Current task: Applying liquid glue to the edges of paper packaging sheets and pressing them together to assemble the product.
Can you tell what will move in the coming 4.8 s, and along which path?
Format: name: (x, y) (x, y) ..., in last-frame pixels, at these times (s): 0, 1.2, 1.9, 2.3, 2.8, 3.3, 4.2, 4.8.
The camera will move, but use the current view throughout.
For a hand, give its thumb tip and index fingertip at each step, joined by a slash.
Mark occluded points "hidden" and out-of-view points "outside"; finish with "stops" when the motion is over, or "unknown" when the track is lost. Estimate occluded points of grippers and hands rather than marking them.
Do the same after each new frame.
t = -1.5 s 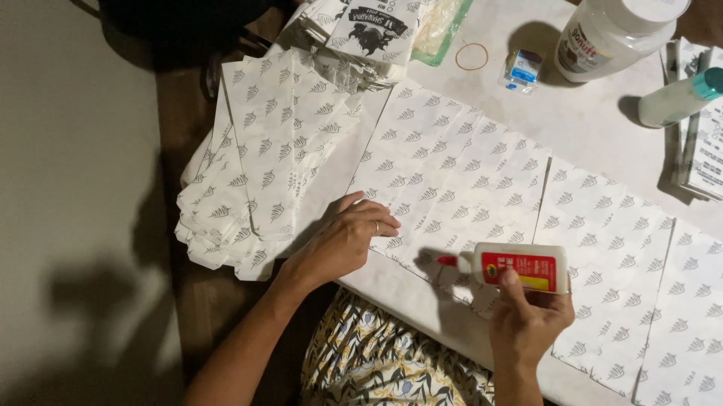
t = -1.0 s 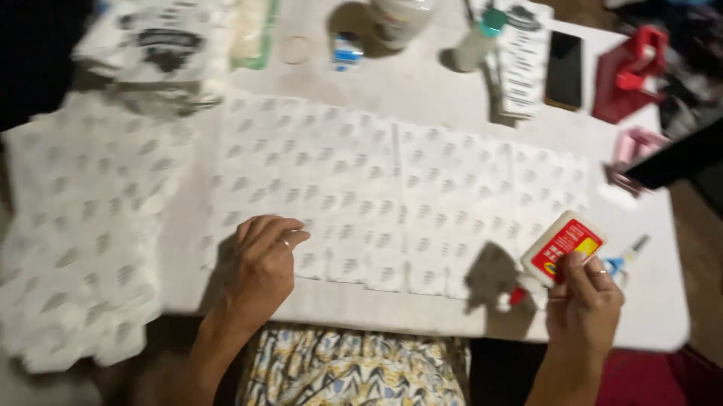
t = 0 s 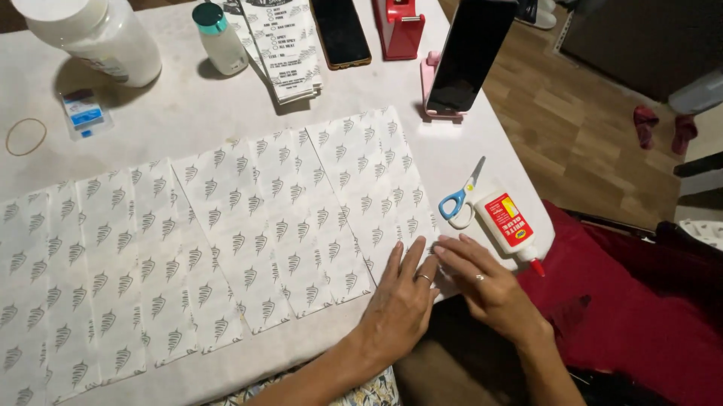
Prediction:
leaf-print paper bag: (404, 192) (439, 205) stops
leaf-print paper bag: (361, 203) (361, 203) (361, 203) (361, 203) (361, 203) (361, 203) (384, 202) (385, 201)
left hand: (436, 288)/(434, 257) (448, 290)/(445, 279) (442, 290)/(442, 286) (443, 282)/(443, 273) (452, 286)/(447, 263) (435, 286)/(442, 269) (393, 298)/(397, 280) (392, 289)/(387, 284)
right hand: (455, 274)/(436, 253) (475, 295)/(471, 283) (468, 285)/(470, 278) (455, 281)/(471, 265) (466, 272)/(473, 263) (475, 268)/(477, 261) (421, 291)/(417, 275) (421, 290)/(417, 278)

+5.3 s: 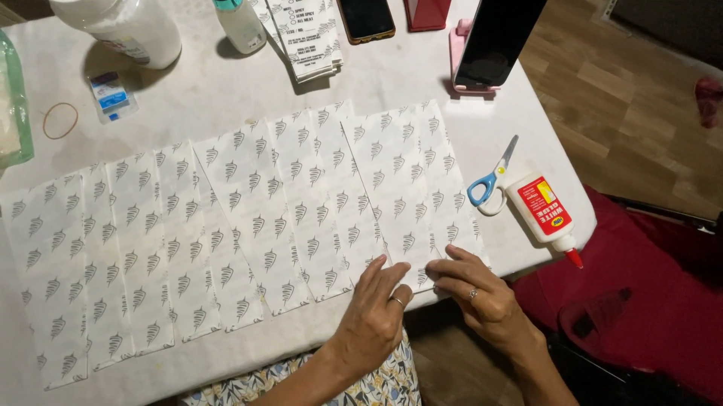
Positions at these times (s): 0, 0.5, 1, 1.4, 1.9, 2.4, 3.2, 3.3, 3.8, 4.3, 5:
left hand: (398, 294)/(406, 291) (408, 285)/(405, 269) (424, 287)/(410, 268) (397, 288)/(406, 270) (396, 288)/(406, 271) (357, 294)/(353, 276) (358, 291)/(357, 275) (360, 290)/(355, 281) (361, 292)/(359, 291) (360, 289)/(356, 282) (359, 292)/(358, 271)
right hand: (448, 290)/(435, 284) (438, 279)/(442, 281) (433, 276)/(435, 267) (412, 283)/(430, 269) (421, 278)/(429, 269) (406, 270)/(408, 257) (391, 286)/(380, 273) (393, 288)/(382, 272) (387, 287)/(391, 282) (369, 288)/(381, 271) (373, 279)/(387, 264)

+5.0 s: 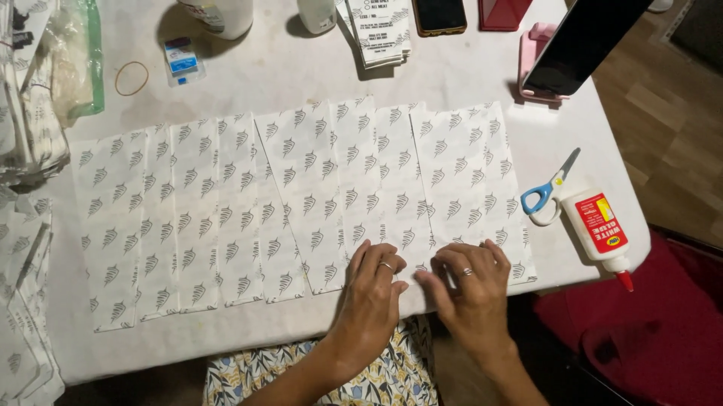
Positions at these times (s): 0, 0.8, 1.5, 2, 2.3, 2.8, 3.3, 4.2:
left hand: (403, 283)/(404, 262) (396, 321)/(399, 312) (271, 341)/(268, 331) (349, 299)/(363, 269) (359, 292)/(360, 267) (356, 290)/(353, 280) (362, 286)/(357, 281) (374, 279)/(357, 258)
right hand: (419, 273)/(437, 260) (433, 282)/(437, 269) (410, 312)/(403, 312) (389, 289)/(373, 269) (387, 289)/(379, 270) (386, 289)/(381, 275) (381, 281)/(381, 274) (376, 277)/(379, 264)

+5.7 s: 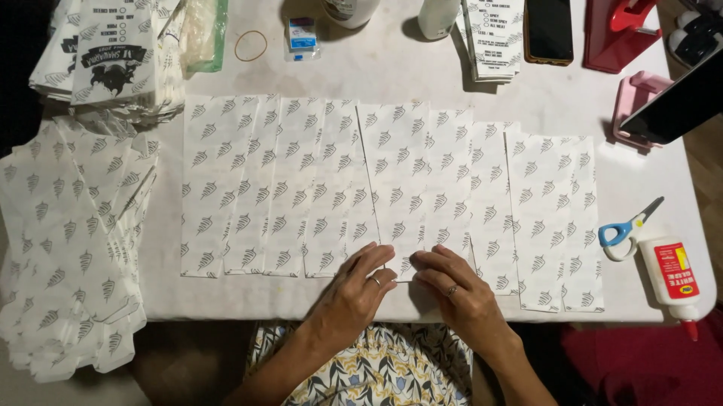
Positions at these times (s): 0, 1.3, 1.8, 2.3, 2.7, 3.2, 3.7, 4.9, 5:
left hand: (396, 284)/(396, 269) (409, 271)/(393, 256) (388, 271)/(394, 255) (352, 290)/(353, 268) (350, 280)/(348, 267) (349, 279)/(341, 272) (349, 269)/(345, 273) (350, 270)/(348, 250) (349, 271)/(348, 251)
right hand: (422, 286)/(418, 271) (417, 269)/(422, 255) (414, 269)/(423, 258) (373, 289)/(368, 268) (374, 290)/(372, 269) (378, 288)/(374, 271) (370, 274)/(373, 266) (355, 275)/(369, 259) (371, 276)/(370, 256)

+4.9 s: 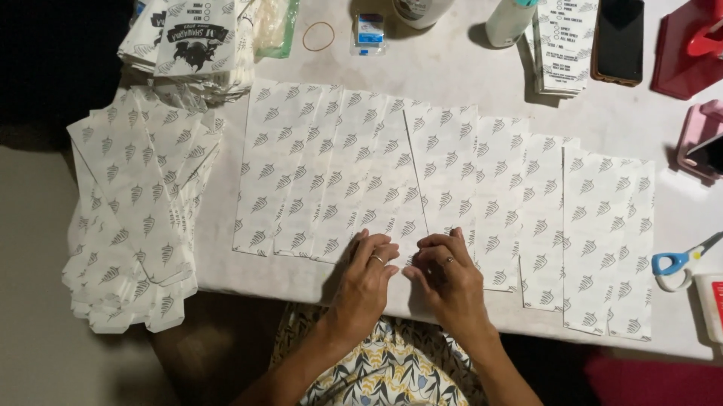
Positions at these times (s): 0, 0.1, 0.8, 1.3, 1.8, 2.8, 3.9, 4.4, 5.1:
left hand: (396, 266)/(397, 247) (395, 267)/(397, 247) (353, 268)/(354, 250) (344, 263)/(347, 254) (346, 260)/(346, 257) (359, 252)/(352, 242) (303, 261)/(301, 242) (309, 258)/(306, 236) (307, 253)/(306, 252)
right hand: (403, 272)/(418, 258) (416, 275)/(418, 255) (377, 285)/(375, 254) (384, 282)/(380, 258) (374, 270)/(372, 256) (378, 260)/(377, 247) (320, 274)/(316, 255) (338, 271)/(334, 254) (339, 259)/(331, 253)

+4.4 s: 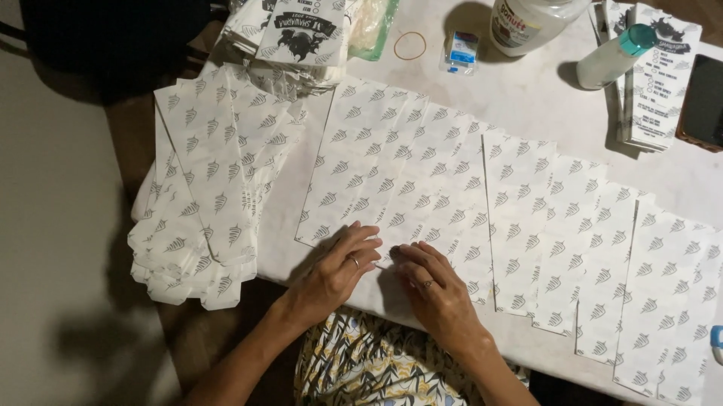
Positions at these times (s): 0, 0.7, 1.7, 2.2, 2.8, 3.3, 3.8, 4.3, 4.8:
left hand: (376, 264)/(380, 242) (373, 258)/(372, 257) (371, 253)/(374, 244) (386, 252)/(379, 240) (334, 250)/(337, 227) (322, 247)/(327, 230) (326, 242)/(323, 232) (333, 235)/(323, 240) (332, 233)/(328, 228)
right hand: (396, 281)/(400, 264) (405, 270)/(400, 262) (401, 260)/(402, 254) (388, 256)/(403, 253) (363, 265)/(359, 245) (355, 262)/(345, 238) (357, 253)/(356, 241) (354, 246)/(353, 245) (351, 239)/(350, 234)

